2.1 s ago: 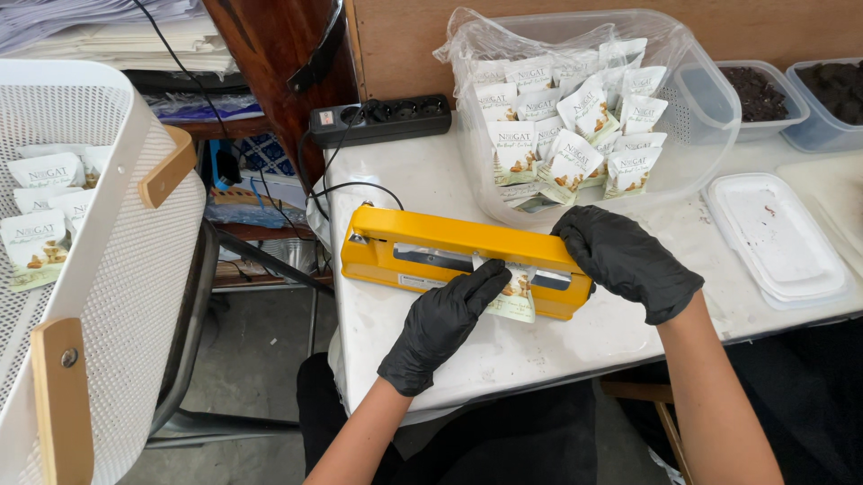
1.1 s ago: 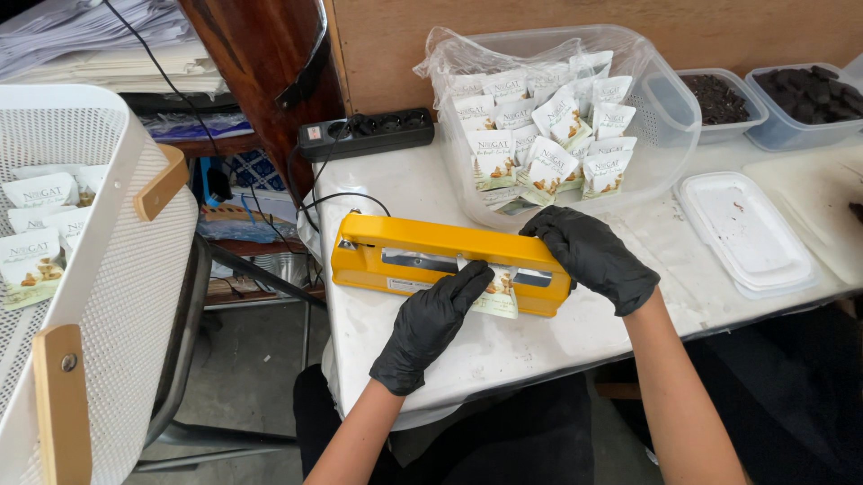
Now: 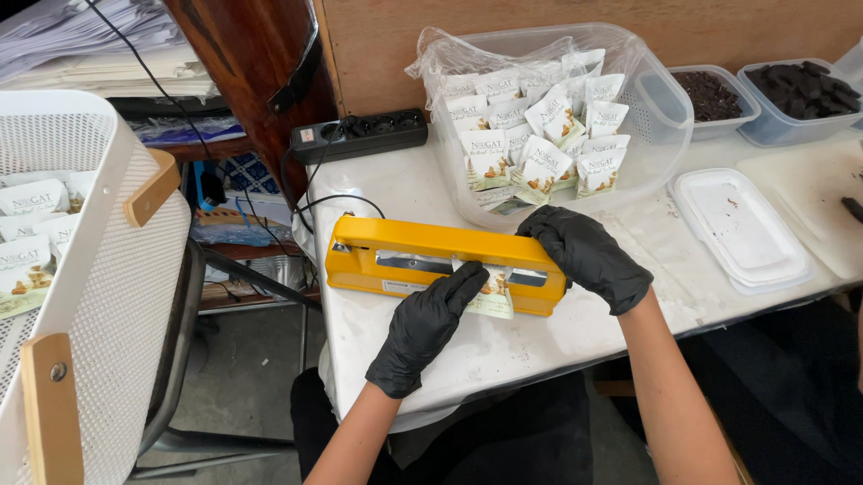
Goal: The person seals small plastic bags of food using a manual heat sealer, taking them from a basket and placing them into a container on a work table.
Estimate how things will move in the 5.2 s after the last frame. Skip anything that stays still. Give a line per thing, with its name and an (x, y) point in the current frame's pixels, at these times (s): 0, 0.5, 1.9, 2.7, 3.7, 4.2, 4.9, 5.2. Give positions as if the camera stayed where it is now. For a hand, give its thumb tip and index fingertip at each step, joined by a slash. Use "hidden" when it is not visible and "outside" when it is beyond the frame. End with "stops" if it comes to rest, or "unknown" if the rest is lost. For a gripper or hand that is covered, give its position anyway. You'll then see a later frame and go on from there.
white nougat pouch: (487, 290) (485, 289) (485, 289) (484, 290) (479, 283) (478, 284) (479, 282) (486, 312)
left hand: (473, 301)/(478, 269) (482, 303)/(477, 272) (479, 303)/(478, 275) (471, 301)/(480, 278) (458, 305)/(473, 280) (469, 299)/(475, 279) (468, 303)/(475, 287) (462, 343)/(443, 271)
right hand: (528, 228)/(520, 218) (528, 229)/(519, 220) (528, 228)/(521, 219) (529, 228)/(521, 221) (516, 271)/(522, 249) (509, 252)/(507, 241) (510, 270)/(521, 256) (530, 291)/(530, 286)

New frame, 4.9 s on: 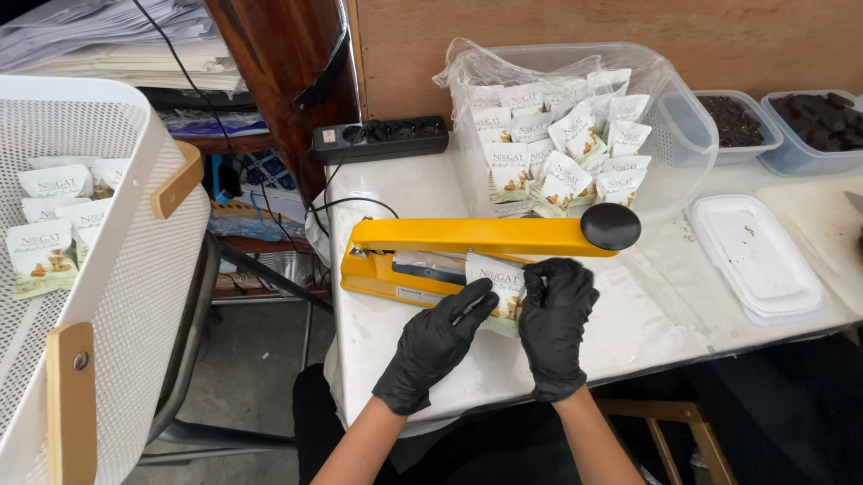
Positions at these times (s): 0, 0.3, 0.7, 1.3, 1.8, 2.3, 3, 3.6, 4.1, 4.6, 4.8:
white nougat pouch: (496, 291) (502, 321) (493, 324) (489, 310) (493, 321) (476, 307) (325, 349) (52, 253) (112, 253) (36, 284) (36, 284)
left hand: (487, 311)/(495, 296) (480, 351)/(463, 278) (488, 332)/(467, 287) (493, 318)/(481, 281) (496, 320)/(491, 276) (482, 305)/(476, 274) (297, 331)/(288, 326) (37, 224)/(32, 205) (101, 223)/(110, 206) (37, 178)/(39, 179) (192, 268)/(198, 264)
right hand: (526, 280)/(538, 267) (548, 303)/(549, 298) (538, 317)/(540, 311) (510, 305)/(514, 287) (499, 309)/(502, 305) (487, 321)/(497, 305) (361, 321)/(371, 316) (77, 239)/(84, 218) (118, 250)/(138, 223) (32, 187)/(53, 163) (246, 310)/(273, 304)

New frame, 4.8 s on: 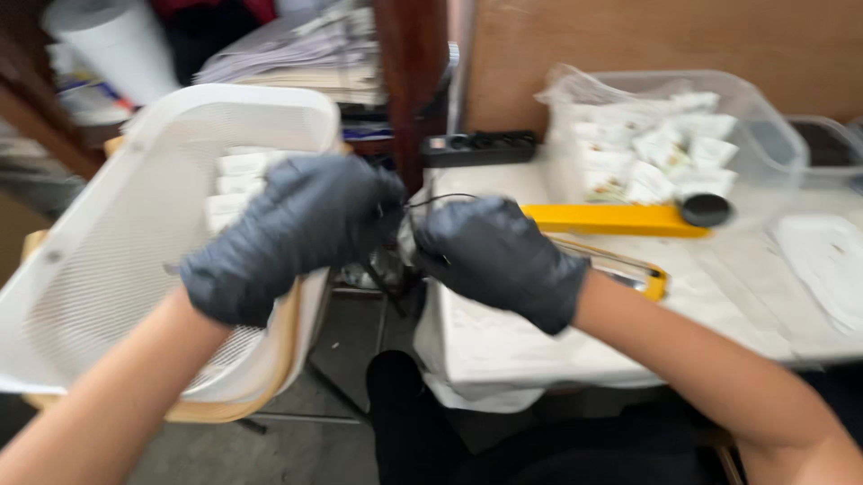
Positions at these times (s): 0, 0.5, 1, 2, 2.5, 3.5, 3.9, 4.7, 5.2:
white nougat pouch: (704, 186) (704, 186) (693, 187) (685, 297) (619, 294) (588, 297) (579, 291) (574, 279) (583, 280)
left hand: (398, 216)/(393, 216) (698, 266)/(696, 245) (680, 197)/(664, 170) (677, 290)/(661, 283) (610, 280)/(595, 270) (586, 271)/(574, 271) (567, 262)/(560, 264) (576, 289)/(548, 276) (569, 302)/(593, 278)
right hand: (421, 254)/(441, 251) (709, 258)/(711, 251) (698, 190)/(708, 178) (670, 286)/(691, 265) (614, 278)/(629, 268) (615, 281)/(620, 282) (590, 287)/(597, 289) (582, 310)/(579, 290) (591, 308)/(589, 286)

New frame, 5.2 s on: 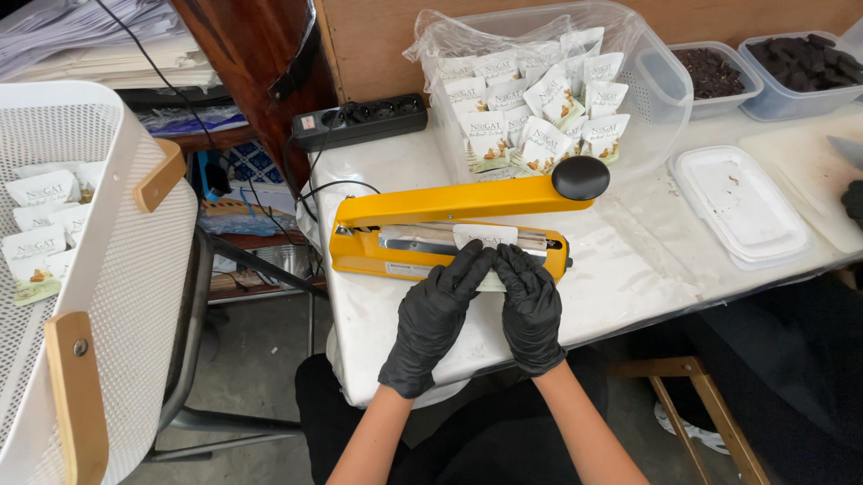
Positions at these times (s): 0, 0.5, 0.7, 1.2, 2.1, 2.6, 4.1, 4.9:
left hand: (474, 280)/(491, 252) (464, 280)/(486, 253) (464, 279)/(483, 251) (464, 281)/(484, 254) (459, 279)/(484, 254) stops
right hand: (504, 278)/(498, 256) (488, 276)/(504, 255) (485, 281)/(498, 257) (504, 296)/(490, 265) (548, 216)/(548, 192) (538, 224)/(534, 202) stops

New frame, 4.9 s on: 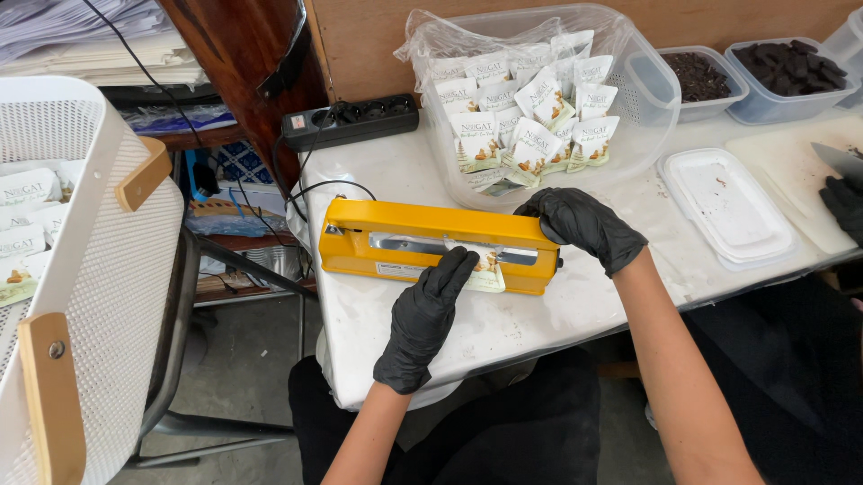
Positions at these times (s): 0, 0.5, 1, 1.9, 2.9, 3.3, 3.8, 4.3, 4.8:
white nougat pouch: (480, 267) (481, 267) (481, 267) (480, 267) (474, 257) (472, 260) (473, 260) (454, 290) (447, 300)
left hand: (446, 287)/(472, 261) (446, 286)/(471, 261) (447, 286)/(471, 261) (446, 286)/(470, 261) (453, 281)/(469, 259) (459, 284)/(467, 263) (458, 284)/(467, 265) (448, 301)/(430, 276) (449, 309)/(438, 290)
right hand: (531, 222)/(525, 207) (533, 221)/(525, 209) (531, 222)/(523, 208) (528, 221)/(518, 209) (527, 261)/(530, 254) (497, 234)/(498, 219) (502, 236)/(508, 237) (482, 258)/(485, 255) (445, 280)/(452, 267)

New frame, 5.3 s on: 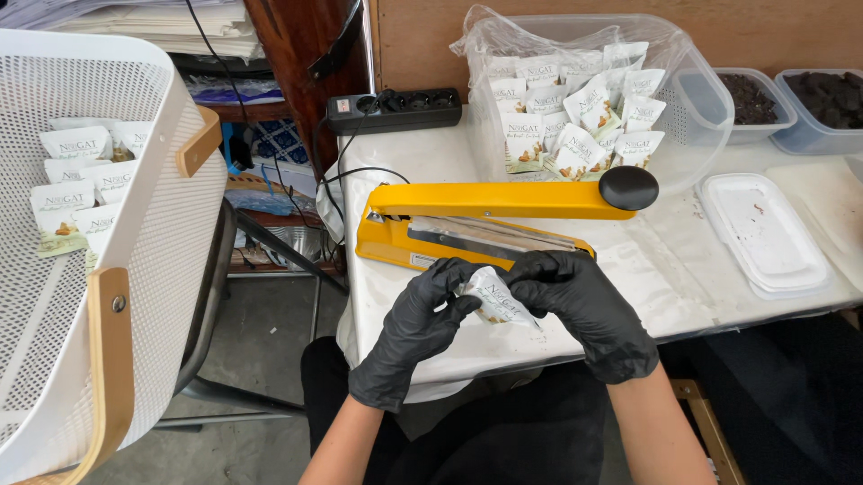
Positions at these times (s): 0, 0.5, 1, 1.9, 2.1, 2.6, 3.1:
white nougat pouch: (498, 298) (493, 294) (494, 289) (483, 279) (481, 278) (471, 274) (312, 310)
left hand: (481, 294)/(483, 271) (485, 286)/(487, 264) (495, 282)/(493, 259) (496, 277)/(484, 255) (476, 261)/(479, 256) (484, 258)/(470, 253) (297, 294)/(287, 290)
right hand: (502, 289)/(505, 285) (502, 294)/(503, 280) (498, 282)/(511, 284) (511, 294)/(514, 282) (510, 302)/(518, 291) (495, 271)/(497, 258) (357, 274)/(345, 278)

